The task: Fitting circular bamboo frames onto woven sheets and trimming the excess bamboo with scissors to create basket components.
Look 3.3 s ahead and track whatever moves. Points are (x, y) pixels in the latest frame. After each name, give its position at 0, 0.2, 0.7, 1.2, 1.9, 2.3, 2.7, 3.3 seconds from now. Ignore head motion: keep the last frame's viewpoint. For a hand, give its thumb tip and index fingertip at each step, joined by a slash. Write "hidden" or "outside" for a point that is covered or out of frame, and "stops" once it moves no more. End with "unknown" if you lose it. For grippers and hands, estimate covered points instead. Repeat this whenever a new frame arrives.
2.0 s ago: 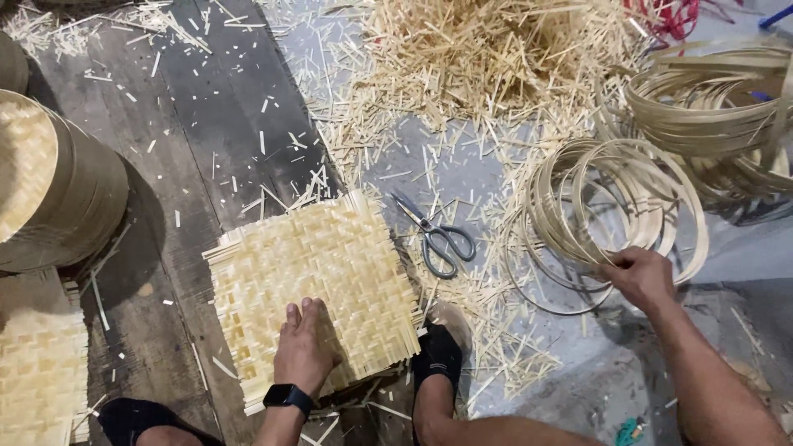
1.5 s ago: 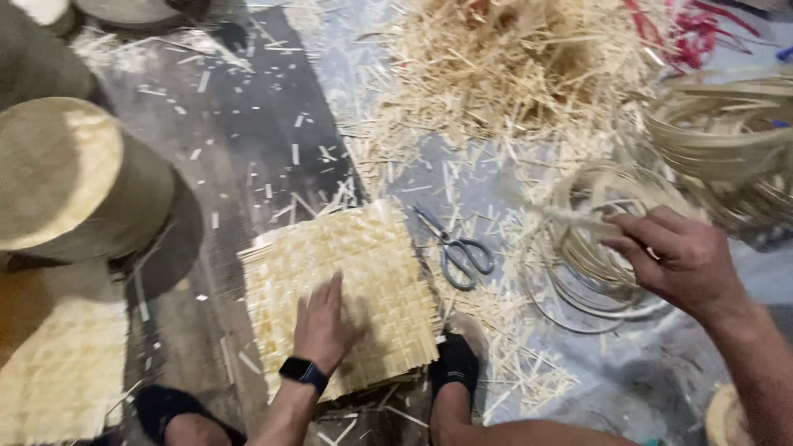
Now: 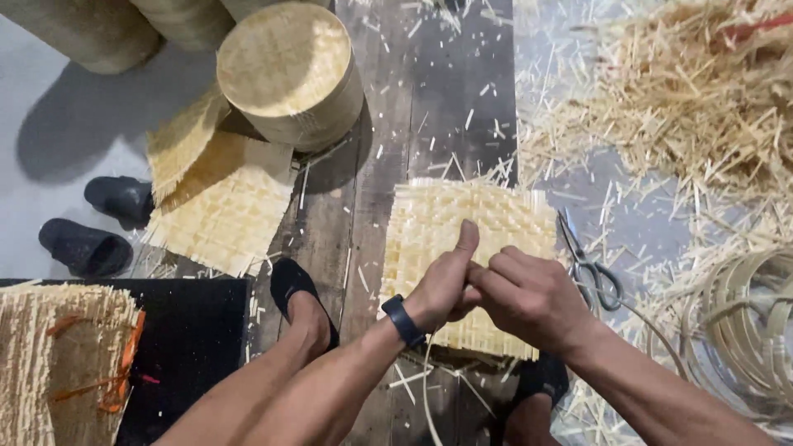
bamboo hoop: (551, 365) (543, 367) (484, 272) (470, 232) (461, 262) (461, 262) (461, 268) (490, 250)
woven bamboo sheet: (468, 266) (468, 266) (468, 266) (468, 266) (468, 266) (468, 266) (468, 266) (495, 241)
left hand: (463, 225)/(459, 294) (463, 225)/(461, 286) (369, 204)/(385, 217) (368, 212)/(384, 213) (390, 252)/(389, 238) (391, 254)/(387, 246) (393, 256)/(390, 250) (482, 183)/(478, 185)
right hand: (471, 289)/(474, 278) (474, 285)/(471, 265) (599, 218)/(591, 195) (555, 247)/(561, 229) (529, 272)/(537, 267) (528, 273)/(538, 268) (530, 277)/(533, 274) (438, 322)/(449, 275)

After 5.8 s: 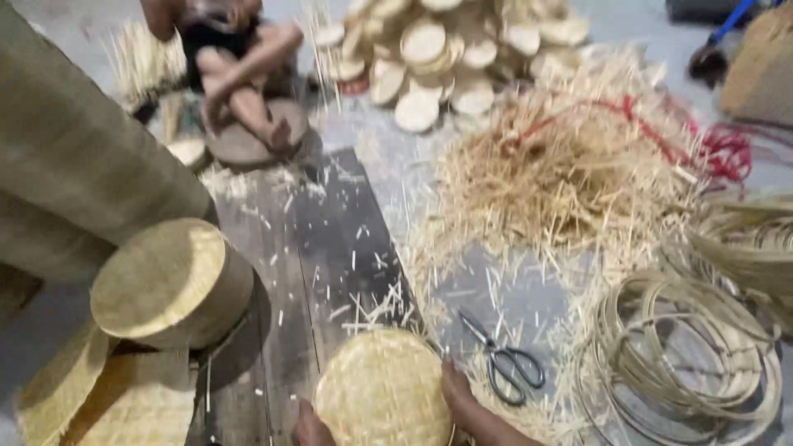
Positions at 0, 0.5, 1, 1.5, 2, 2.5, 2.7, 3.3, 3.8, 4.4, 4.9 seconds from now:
bamboo hoop: (382, 396) (382, 435) (411, 426) outside outside outside (354, 442) (362, 445) outside stops
woven bamboo sheet: (382, 394) (383, 393) (419, 406) outside outside outside (354, 441) outside outside stops
round wooden mold: hidden (382, 430) (414, 429) outside outside outside (354, 442) (361, 444) outside stops
metal scissors: (498, 354) (498, 354) (498, 354) (498, 354) (467, 391) (421, 400) (427, 392) (416, 381) (422, 389) (419, 393) (434, 421)
right hand: (443, 390)/(444, 399) (446, 439)/(441, 443) unknown

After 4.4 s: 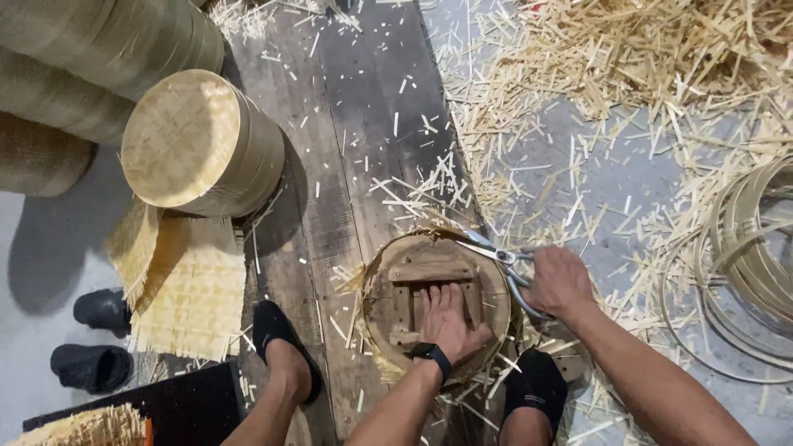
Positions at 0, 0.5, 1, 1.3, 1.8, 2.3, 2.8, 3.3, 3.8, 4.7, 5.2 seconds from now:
metal scissors: (508, 260) (526, 290) (510, 259) (522, 265) (493, 247) (492, 243) (507, 262) (531, 259) (514, 257) (513, 261) (502, 257)
left hand: (486, 330)/(450, 283) (482, 323)/(454, 285) (482, 332)/(455, 288) (473, 346)/(458, 296) (459, 362)/(460, 306) (475, 305)/(422, 266) (469, 326)/(436, 269) (443, 352)/(454, 288) (468, 331)/(429, 280) (452, 358)/(446, 301) (433, 367)/(450, 313)
right hand: (512, 277)/(537, 258) (531, 309)/(555, 301) (518, 276)/(539, 260) (525, 275)/(546, 260) (514, 265)/(535, 250) (505, 264)/(528, 257) (525, 262)/(536, 260) (527, 273)/(547, 266) (525, 268)/(542, 265) (528, 269)/(543, 260) (506, 266)/(521, 253)

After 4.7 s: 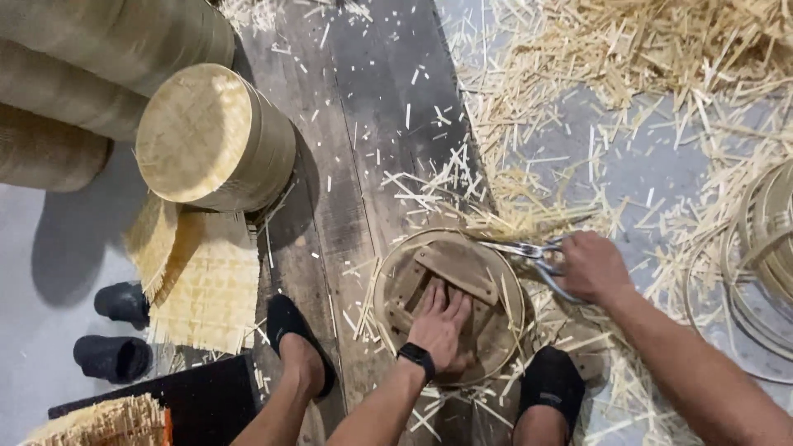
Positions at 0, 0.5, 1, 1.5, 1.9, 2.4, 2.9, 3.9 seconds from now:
bamboo hoop: (449, 307) (453, 308) (458, 312) (463, 311) (460, 307) (461, 313) (453, 279) (376, 262)
round wooden mold: (447, 306) (451, 306) (459, 312) (464, 310) (457, 308) (459, 313) (451, 278) (520, 339)
metal scissors: (535, 254) (523, 250) (612, 231) (601, 246) stops
left hand: (471, 351)/(465, 294) (451, 359)/(469, 306) (456, 265)/(453, 261) (473, 233)/(463, 240) (393, 271)/(391, 277) (396, 336)/(394, 341) (430, 343)/(423, 343) (342, 272)/(357, 269)
right hand: (550, 262)/(566, 253) (526, 259)/(543, 245) (601, 253)/(640, 244) (522, 288)/(527, 293) (538, 335)/(544, 337) (532, 330)/(536, 328) (522, 298)/(527, 304) (573, 286)/(543, 275)

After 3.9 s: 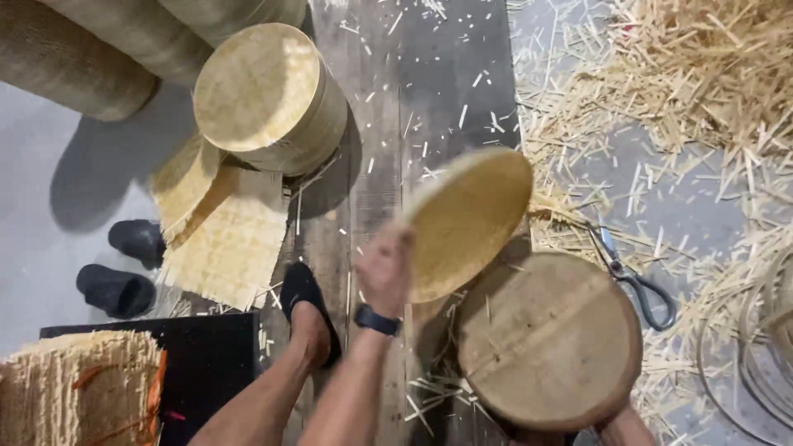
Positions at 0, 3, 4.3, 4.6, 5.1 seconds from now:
bamboo hoop: (461, 225) (291, 78) stops
woven bamboo sheet: (463, 227) (291, 78) stops
round wooden mold: (549, 339) (522, 291) hidden (424, 257) hidden
woven bamboo sheet: (183, 182) (95, 103) (509, 280) (509, 277) (501, 272)
left hand: (404, 231)/(411, 233) (113, 141)/(94, 124) (427, 273)/(420, 275) (447, 293)/(440, 288) (426, 274)/(417, 267)
right hand: (607, 302)/(575, 286) (582, 338)/(591, 329) (511, 316)/(531, 274) (498, 318)/(502, 281) (493, 310)/(498, 274)

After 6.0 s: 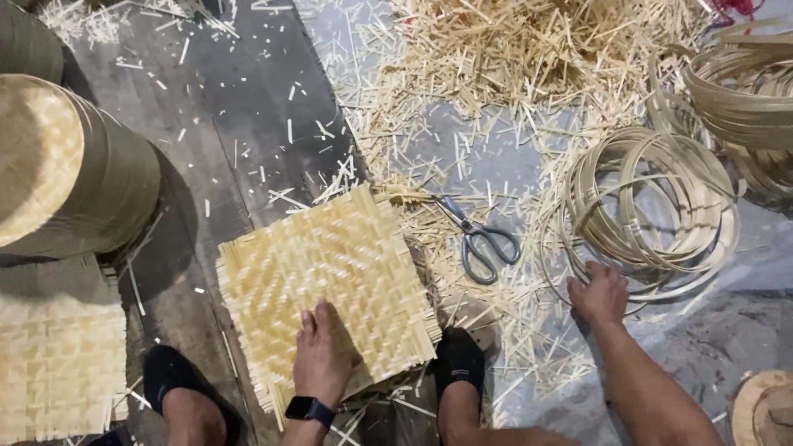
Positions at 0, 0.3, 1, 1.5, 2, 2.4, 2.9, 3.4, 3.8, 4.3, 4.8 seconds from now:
woven bamboo sheet: (327, 301) (327, 301) (327, 301) (327, 301) (327, 301) (327, 301) (327, 301) (327, 301) (327, 301) (335, 282) (341, 307)
bamboo hoop: hidden (614, 240) (386, 185) (342, 292) (317, 276) (331, 283) (337, 287) (339, 285) (337, 284) (345, 292) (348, 310)
left hand: (354, 357)/(321, 302) (349, 360)/(318, 306) (295, 289)/(312, 265) (203, 321)/(217, 337) (212, 317)/(214, 299) (261, 329)/(256, 318) (271, 330)/(262, 319) (272, 325)/(267, 315) (278, 264)/(262, 246) (303, 228)/(309, 226) (306, 231)/(306, 238)
right hand: (568, 276)/(584, 263) (572, 263)/(577, 250) (492, 281)/(474, 280) (438, 213)/(432, 236) (392, 230)/(390, 206) (393, 253)/(391, 243) (393, 251)/(398, 240) (395, 247)/(398, 241) (336, 340)/(330, 291) (315, 285)/(309, 258) (348, 223)/(355, 221)

